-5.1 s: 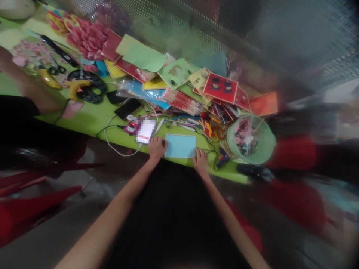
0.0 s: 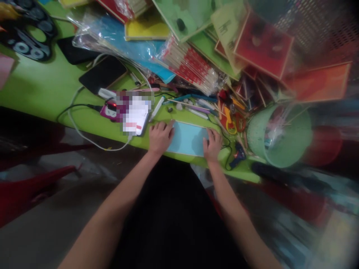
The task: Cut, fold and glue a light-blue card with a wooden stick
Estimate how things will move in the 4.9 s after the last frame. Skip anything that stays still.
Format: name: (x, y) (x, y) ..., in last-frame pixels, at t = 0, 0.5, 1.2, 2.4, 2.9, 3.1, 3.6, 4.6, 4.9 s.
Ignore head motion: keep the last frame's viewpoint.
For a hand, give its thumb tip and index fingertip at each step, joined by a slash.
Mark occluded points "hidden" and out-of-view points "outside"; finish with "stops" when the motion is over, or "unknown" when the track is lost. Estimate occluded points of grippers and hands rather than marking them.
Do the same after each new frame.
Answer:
left hand: (173, 128)/(173, 120) (172, 128)/(174, 120) (172, 128)/(174, 120) (173, 127)/(174, 120) (173, 127)/(174, 120) (173, 127)/(174, 120) (171, 127)/(171, 118) (159, 140)/(159, 140) (165, 137)/(166, 133)

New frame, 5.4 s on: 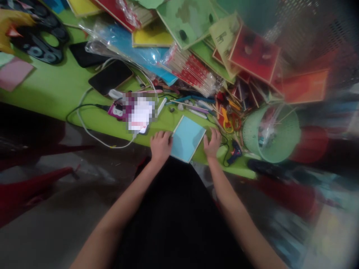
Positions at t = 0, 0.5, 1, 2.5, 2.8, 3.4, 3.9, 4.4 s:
light-blue card with wooden stick edges: (187, 139) (178, 142) (179, 140) (184, 136) stops
left hand: (170, 138)/(171, 134) (181, 126)/(186, 124) (162, 131)/(169, 125) (173, 125)/(173, 116) stops
right hand: (205, 135)/(210, 127) (206, 135)/(210, 127) (206, 136)/(210, 127) (200, 140)/(202, 129) (200, 139)/(201, 130) (202, 138)/(204, 128) stops

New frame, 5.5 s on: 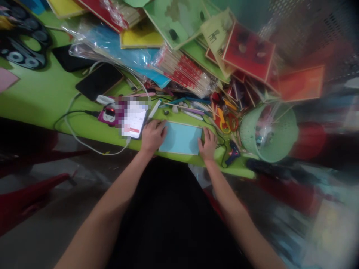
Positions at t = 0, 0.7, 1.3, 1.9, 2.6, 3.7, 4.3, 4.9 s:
left hand: (165, 127)/(166, 121) (163, 132)/(163, 133) (181, 144)/(181, 130) (189, 143)/(190, 129) (169, 134)/(170, 122) stops

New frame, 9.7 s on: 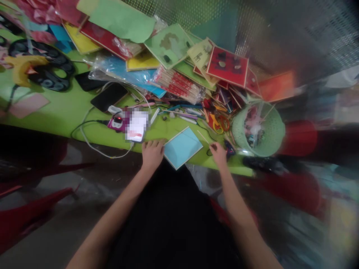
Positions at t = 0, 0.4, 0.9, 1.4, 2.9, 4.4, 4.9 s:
light-blue card with wooden stick edges: (182, 148) (180, 141) stops
thin wooden stick: (205, 139) (203, 135) (188, 125) (187, 125) (187, 124) (186, 125) (179, 128)
left hand: (162, 146)/(165, 140) (160, 149)/(163, 141) (166, 138)/(168, 130) (173, 134)/(176, 125) (177, 130)/(180, 123) (189, 131)/(193, 127) (191, 133)/(190, 135)
right hand: (210, 145)/(210, 146) (208, 143)/(207, 143) (199, 132)/(198, 133) (198, 130)/(196, 131) (198, 130)/(195, 130) (197, 131)/(196, 133) (194, 132)/(194, 133)

